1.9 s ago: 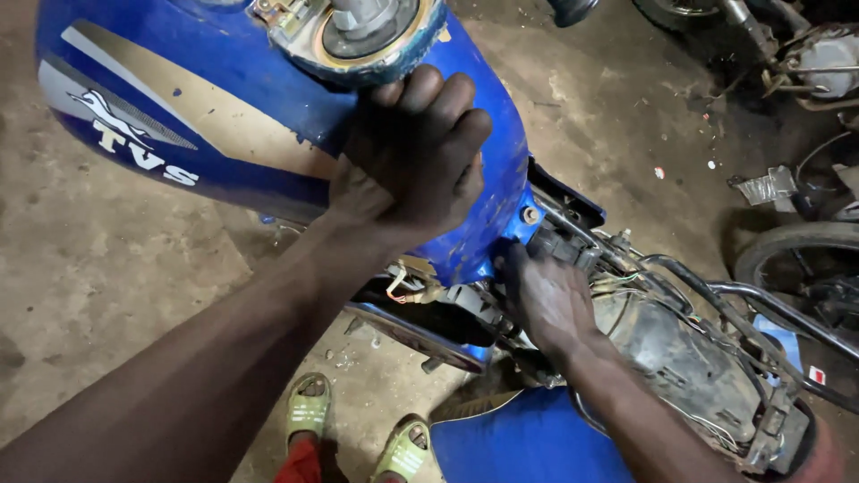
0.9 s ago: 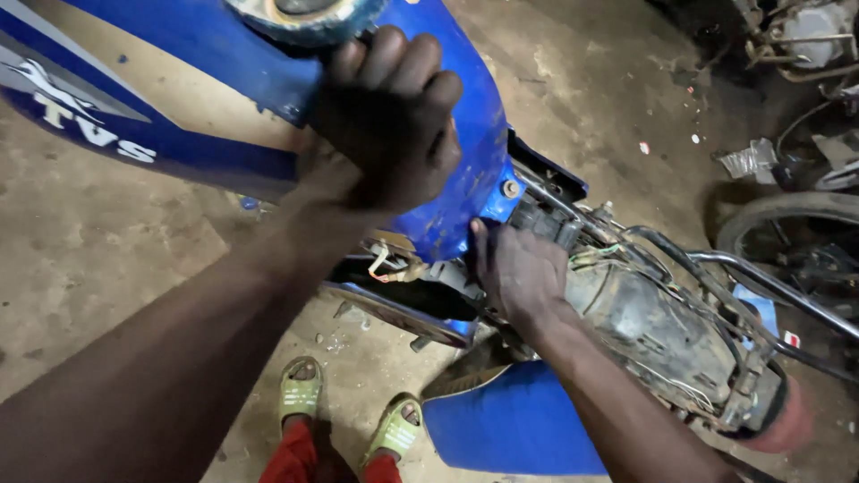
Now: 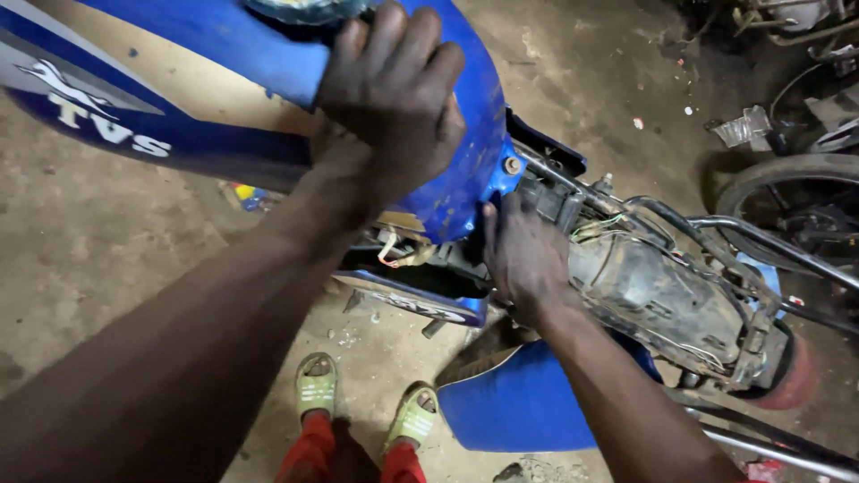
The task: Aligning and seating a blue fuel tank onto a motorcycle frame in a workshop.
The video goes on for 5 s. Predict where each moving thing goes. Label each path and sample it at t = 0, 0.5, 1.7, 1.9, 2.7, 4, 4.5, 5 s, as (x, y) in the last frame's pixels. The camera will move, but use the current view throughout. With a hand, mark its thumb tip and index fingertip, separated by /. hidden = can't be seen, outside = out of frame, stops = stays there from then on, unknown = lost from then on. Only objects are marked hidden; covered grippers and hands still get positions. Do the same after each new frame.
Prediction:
blue TVS fuel tank: (248, 74) (230, 52) (239, 57) (242, 52) (242, 47) (237, 55) stops
left hand: (438, 96)/(434, 75) (426, 96)/(435, 64) (442, 106)/(443, 65) (441, 104)/(441, 63) (439, 101)/(440, 69) (464, 94)/(447, 62) stops
right hand: (486, 208)/(501, 230) (481, 206)/(493, 208) (494, 232)/(499, 217) (488, 197)/(500, 222) (496, 234)/(494, 195) (494, 232)/(496, 210) (498, 225)/(500, 202) (485, 213)/(494, 211)

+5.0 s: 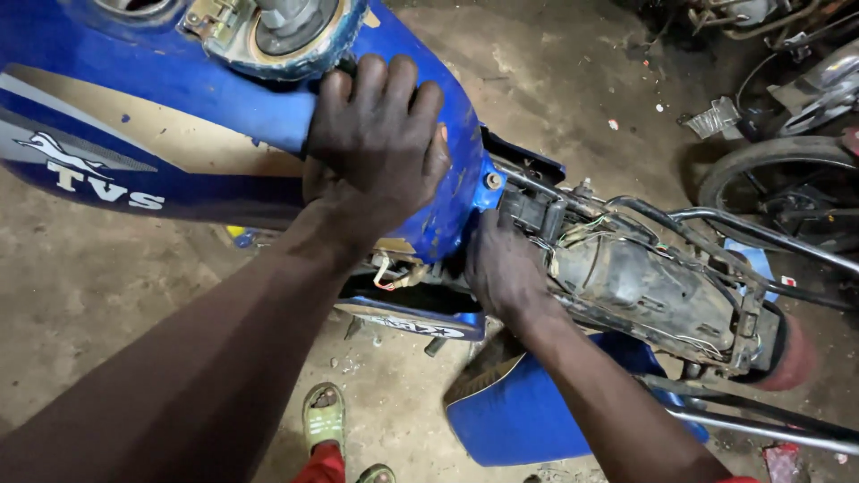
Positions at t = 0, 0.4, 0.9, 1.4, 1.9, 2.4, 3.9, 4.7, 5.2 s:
blue TVS fuel tank: (225, 110) (221, 107) (229, 94) (236, 98) (234, 88) (222, 83) (223, 93) stops
left hand: (433, 126)/(415, 103) (437, 132)/(415, 107) (426, 134)/(413, 113) (421, 139)/(411, 116) (423, 142)/(411, 114) (419, 133)/(419, 112) (408, 134)/(411, 108) stops
right hand: (473, 231)/(481, 227) (472, 229)/(481, 230) (474, 228)/(484, 219) (480, 232)/(485, 232) (482, 225)/(477, 249) (477, 235)/(483, 231) (471, 177)/(495, 191) (481, 159)/(503, 191) (480, 183)/(499, 182)

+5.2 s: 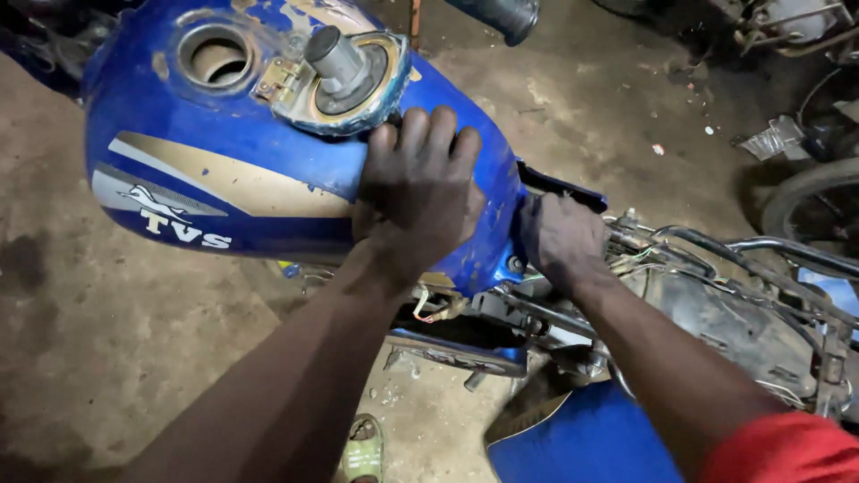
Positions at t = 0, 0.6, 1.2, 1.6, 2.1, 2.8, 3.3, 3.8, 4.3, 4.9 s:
blue TVS fuel tank: (293, 145) (286, 138) (288, 133) (282, 129) (285, 131) (281, 128) (284, 133) (280, 129) (285, 135) (284, 135)
right hand: (523, 219)/(542, 217) (527, 221)/(543, 211) (522, 221)/(534, 220) (527, 229)/(536, 222) (519, 223)/(534, 216) (539, 230)/(543, 207) (525, 232)/(535, 217) (515, 277)/(521, 255) (523, 285)/(523, 254) (519, 286)/(526, 269)

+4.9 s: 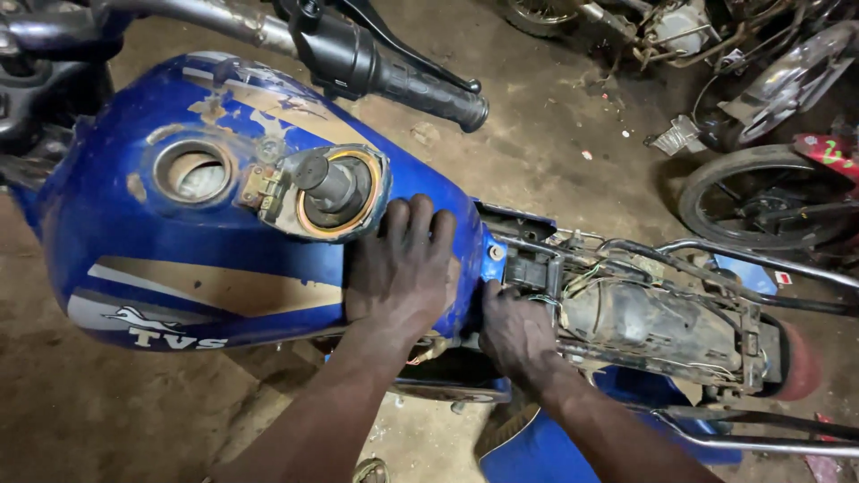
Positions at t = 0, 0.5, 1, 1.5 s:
right hand: (493, 323)/(497, 305) (496, 260)/(499, 239) (501, 248)/(507, 239) (493, 264)/(498, 266)

